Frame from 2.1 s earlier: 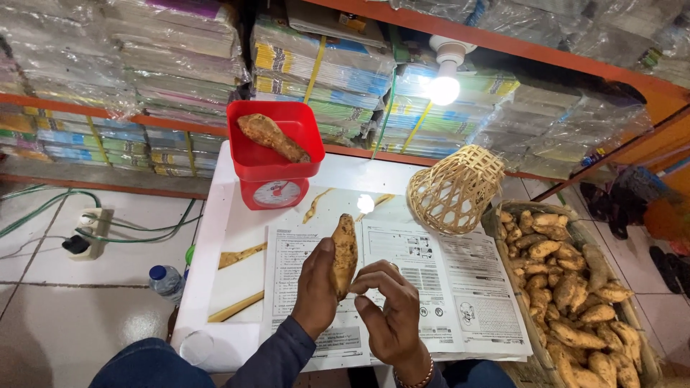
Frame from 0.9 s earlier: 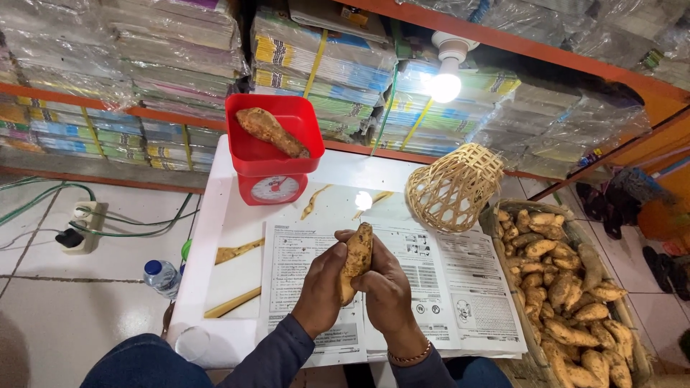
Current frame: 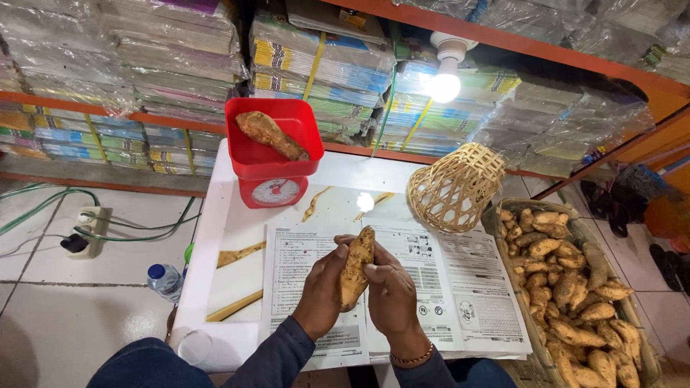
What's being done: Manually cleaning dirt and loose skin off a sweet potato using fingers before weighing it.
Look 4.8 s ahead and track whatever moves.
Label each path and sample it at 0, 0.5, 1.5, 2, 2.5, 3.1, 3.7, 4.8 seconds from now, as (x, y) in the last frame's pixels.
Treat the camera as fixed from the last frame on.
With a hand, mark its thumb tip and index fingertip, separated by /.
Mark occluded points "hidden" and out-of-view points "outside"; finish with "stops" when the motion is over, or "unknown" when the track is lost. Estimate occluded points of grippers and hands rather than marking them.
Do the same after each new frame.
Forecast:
left hand: (345, 245)/(372, 254) (345, 244)/(368, 265) (351, 252)/(370, 245) (348, 248)/(375, 244) (354, 256)/(372, 244) (350, 254)/(371, 245) (354, 259)/(373, 248) (355, 259)/(373, 249)
right hand: (367, 270)/(344, 240) (370, 281)/(343, 243) (367, 287)/(344, 244) (372, 266)/(347, 249) (367, 287)/(346, 247) (366, 288)/(347, 237) (375, 274)/(351, 245) (367, 292)/(349, 251)

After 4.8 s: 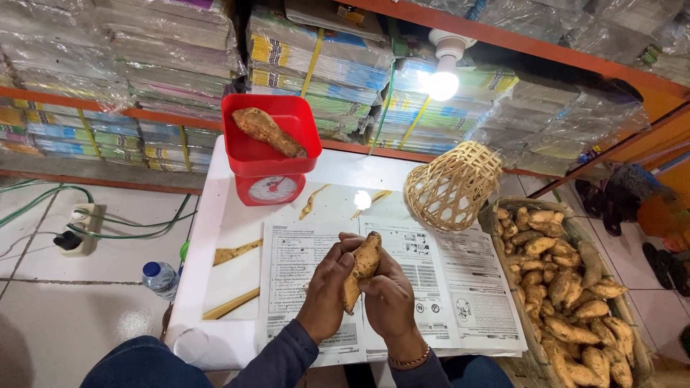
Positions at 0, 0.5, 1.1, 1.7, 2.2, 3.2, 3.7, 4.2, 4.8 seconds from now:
tapered sweet potato with dark spots: (361, 269) (361, 260) (364, 261) (365, 266) (362, 259) (360, 258) (369, 246) stops
left hand: (351, 255)/(370, 245) (375, 284)/(371, 243) (377, 288)/(374, 246) (377, 308)/(374, 286) (369, 300)/(371, 292) (361, 282)/(352, 252) (364, 256)/(360, 234) (333, 241)/(348, 237) (351, 252)/(361, 239)
right hand: (364, 289)/(346, 248) (369, 283)/(353, 235) (376, 266)/(357, 239) (351, 252)/(361, 249) (343, 266)/(355, 227) (392, 229)/(365, 241) (413, 248)/(396, 238) (384, 265)/(375, 250) (389, 249)/(390, 225)

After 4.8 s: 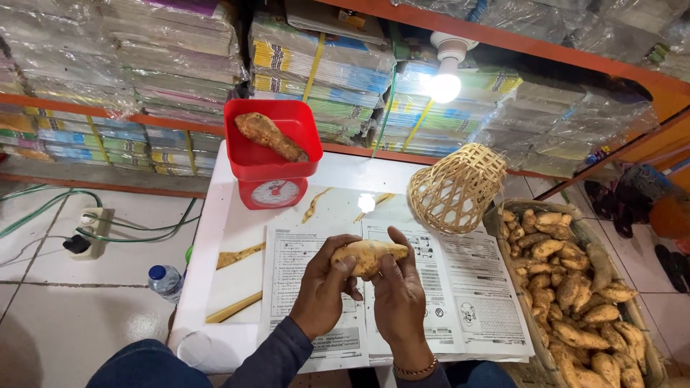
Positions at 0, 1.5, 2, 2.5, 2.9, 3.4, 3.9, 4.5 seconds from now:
tapered sweet potato with dark spots: (368, 257) (366, 240) (359, 142) (277, 93) (281, 103) (279, 100) (296, 124) hidden
left hand: (351, 258)/(361, 245) (357, 255)/(362, 225) (336, 239)/(323, 216) (378, 295)/(368, 264) (379, 313)/(373, 285) (376, 322)/(372, 296) (372, 326)/(348, 320) (372, 369)/(372, 314)
right hand: (390, 255)/(390, 230) (393, 236)/(375, 257) (369, 146)/(366, 121) (271, 108)/(293, 81) (275, 118)/(298, 92) (276, 117)/(297, 96) (317, 204)/(332, 226) (600, 326)/(593, 317)

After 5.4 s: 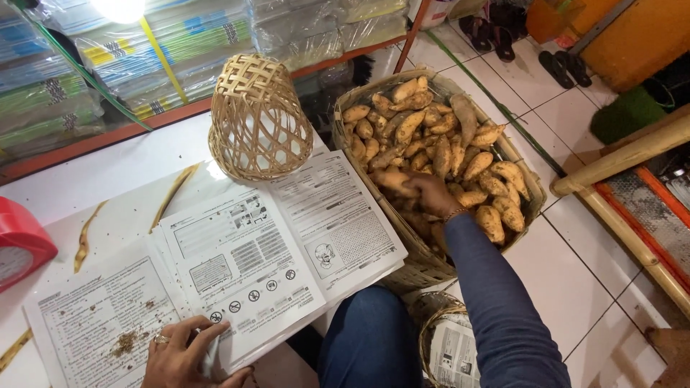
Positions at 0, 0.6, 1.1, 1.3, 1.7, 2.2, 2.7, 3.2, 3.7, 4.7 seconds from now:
oblong sweet potato: (395, 181) (405, 201) stops
right hand: (405, 182)/(401, 172) (394, 179)/(399, 169) (364, 178)/(385, 184) (368, 178)/(389, 181) (370, 169)/(372, 141) (373, 159)/(357, 151) (374, 166)/(354, 150) (357, 168)/(356, 147) (360, 154)/(348, 138) (359, 149)/(362, 138)

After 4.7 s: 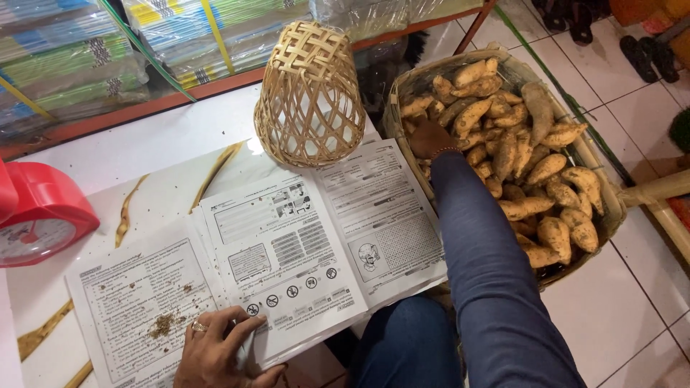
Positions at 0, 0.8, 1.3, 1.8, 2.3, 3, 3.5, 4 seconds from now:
pale pointed sweet potato: hidden hidden (495, 155) (491, 193) (496, 169) hidden hidden hidden
left hand: (286, 370)/(260, 316) (286, 367)/(261, 311) (285, 363)/(261, 312) (282, 359)/(261, 310) (280, 357)/(263, 305) (263, 326)/(260, 311) unknown
right hand: (412, 135)/(414, 121) (469, 184)/(477, 188) (472, 175)/(505, 147) (483, 197)/(491, 162) (495, 181)/(520, 163) (460, 159)/(454, 142) (427, 149)/(401, 121) (422, 147)/(413, 129)

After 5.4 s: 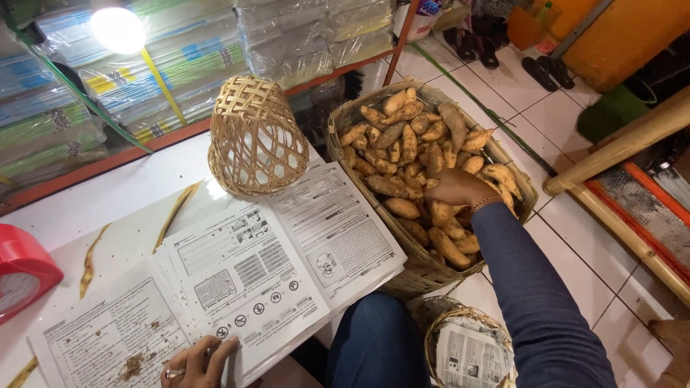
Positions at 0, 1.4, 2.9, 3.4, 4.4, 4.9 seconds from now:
curved pale sweet potato: hidden (287, 334) (139, 387) (131, 383) (146, 318) (153, 320)
left hand: (260, 380)/(234, 342) outside outside/(166, 335) (100, 376)/(165, 341) (169, 339)/(181, 303) (177, 340)/(192, 316)
right hand: (425, 197)/(431, 176) (325, 298)/(285, 283) (116, 360)/(90, 347) (120, 356)/(93, 341) (131, 318)/(114, 287) (138, 322)/(119, 300)

